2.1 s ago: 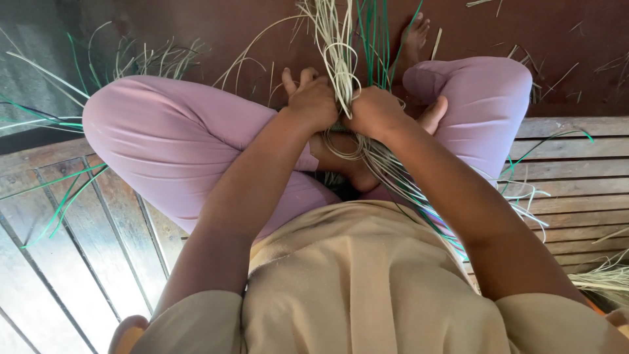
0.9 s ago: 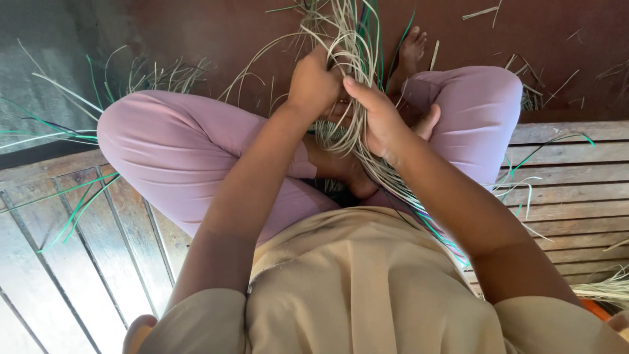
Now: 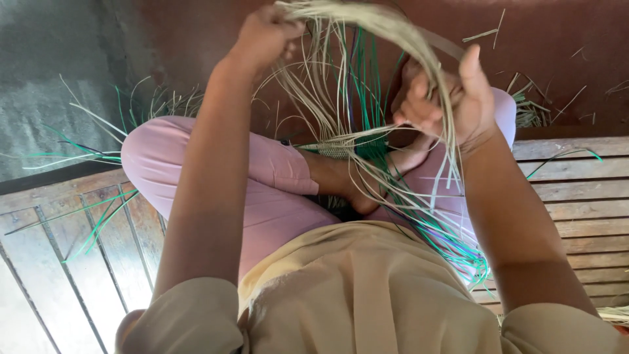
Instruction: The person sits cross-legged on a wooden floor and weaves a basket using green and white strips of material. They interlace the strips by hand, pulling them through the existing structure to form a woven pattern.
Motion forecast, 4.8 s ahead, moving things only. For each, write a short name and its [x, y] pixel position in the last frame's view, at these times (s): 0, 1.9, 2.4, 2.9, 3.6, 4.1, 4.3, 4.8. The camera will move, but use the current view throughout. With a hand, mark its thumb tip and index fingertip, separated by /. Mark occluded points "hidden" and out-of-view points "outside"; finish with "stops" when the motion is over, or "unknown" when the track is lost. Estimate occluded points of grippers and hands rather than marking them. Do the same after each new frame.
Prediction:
partly woven basket of green and white strips: [350, 148] [334, 142] [333, 138] [339, 134] [346, 129] [347, 128] [344, 128] [341, 128]
left hand: [302, 28]/[299, 24] [335, 61]/[353, 63] unknown
right hand: [476, 52]/[421, 98] outside/[301, 2] [330, 35]/[324, 33] [266, 240]/[241, 226] [364, 132]/[351, 114] [365, 124]/[350, 111] [353, 115]/[345, 107] [348, 150]/[348, 143]

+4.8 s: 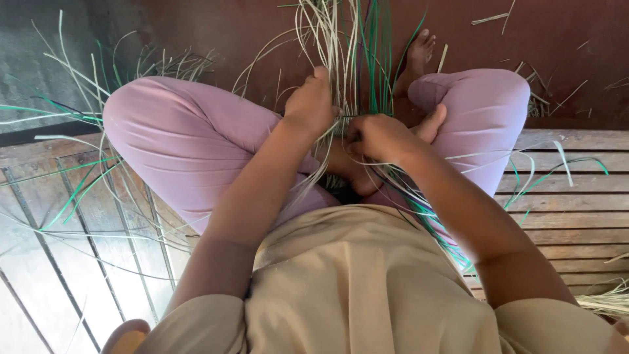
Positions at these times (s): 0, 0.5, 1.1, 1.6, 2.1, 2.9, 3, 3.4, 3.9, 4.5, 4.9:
left hand: [339, 110]/[317, 76] [337, 112]/[309, 79] [333, 115]/[330, 120] [346, 114]/[339, 114] [338, 115]/[335, 116] [346, 119]/[339, 109] [343, 117]/[344, 110] [346, 115]/[335, 114] [345, 110]/[337, 110] [342, 116]/[335, 107] [339, 115]/[343, 112]
right hand: [351, 148]/[351, 140] [362, 131]/[363, 126] [346, 74]/[348, 75] [361, 90]/[367, 90] [354, 133]/[366, 134] [352, 97]/[355, 99] [345, 103]/[349, 103] [348, 104]/[352, 99] [353, 105]/[356, 105] [358, 86]/[365, 85] [359, 119]/[361, 126]

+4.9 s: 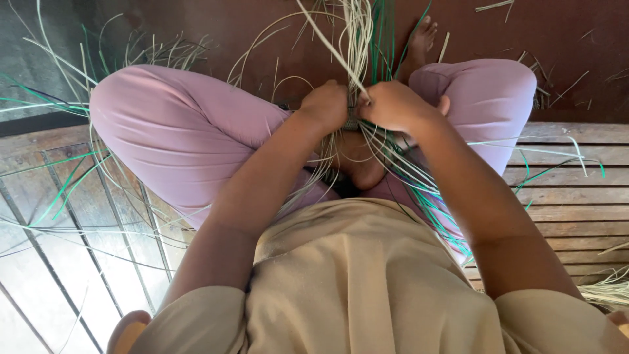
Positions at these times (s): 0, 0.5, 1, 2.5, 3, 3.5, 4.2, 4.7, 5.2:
left hand: [338, 106]/[342, 103] [340, 109]/[340, 105] [346, 108]/[337, 104] [345, 106]/[341, 110] [346, 111]/[342, 105] [343, 103]/[339, 106] [347, 105]/[346, 102] [348, 117]/[343, 117] [353, 112]/[341, 107]
right hand: [360, 110]/[361, 118] [365, 19]/[377, 23] [351, 91]/[354, 87] [354, 122]/[364, 118] [395, 13]/[402, 17] [351, 96]/[361, 99] [357, 126]/[373, 127] [370, 65]/[371, 74] [351, 103]/[369, 101]

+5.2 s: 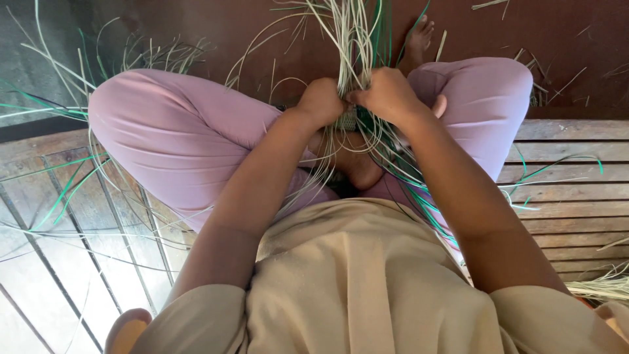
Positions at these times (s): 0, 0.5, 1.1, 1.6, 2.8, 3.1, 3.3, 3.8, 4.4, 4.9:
right hand: [348, 98]/[366, 96] [348, 107]/[350, 98] [354, 116]/[373, 124] [357, 106]/[369, 111] [360, 92]/[365, 91] [350, 104]/[362, 101] [340, 116]/[351, 110] [355, 113]/[373, 114] [360, 88]/[375, 86] [360, 73]/[389, 87]

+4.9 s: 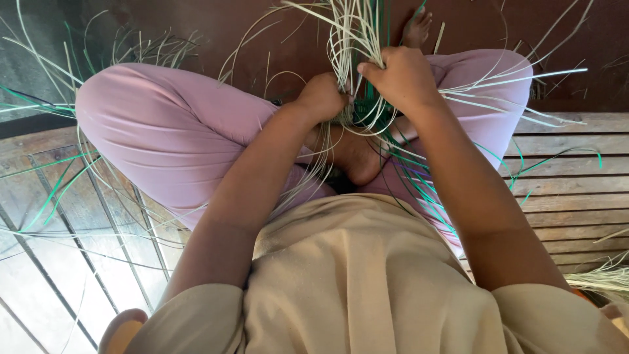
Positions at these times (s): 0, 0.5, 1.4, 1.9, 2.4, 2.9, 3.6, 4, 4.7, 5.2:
right hand: [360, 66]/[390, 80] [349, 117]/[364, 113] [373, 77]/[374, 59] [357, 84]/[367, 82] [366, 89]/[371, 88] [356, 117]/[379, 124] [369, 99]/[380, 90] [397, 23]/[408, 15] [363, 77]/[376, 81] [359, 87]/[369, 84]

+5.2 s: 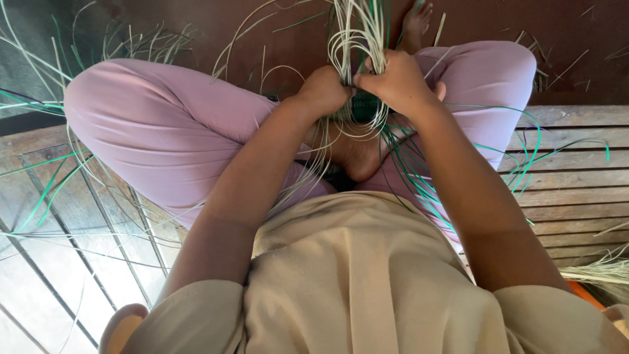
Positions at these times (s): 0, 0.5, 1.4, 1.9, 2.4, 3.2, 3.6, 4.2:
right hand: [358, 82]/[368, 79] [370, 90]/[365, 84] [381, 58]/[385, 48] [357, 90]/[369, 84] [363, 82]/[367, 77] [381, 31]/[397, 16] [361, 83]/[368, 81] [360, 83]/[365, 80]

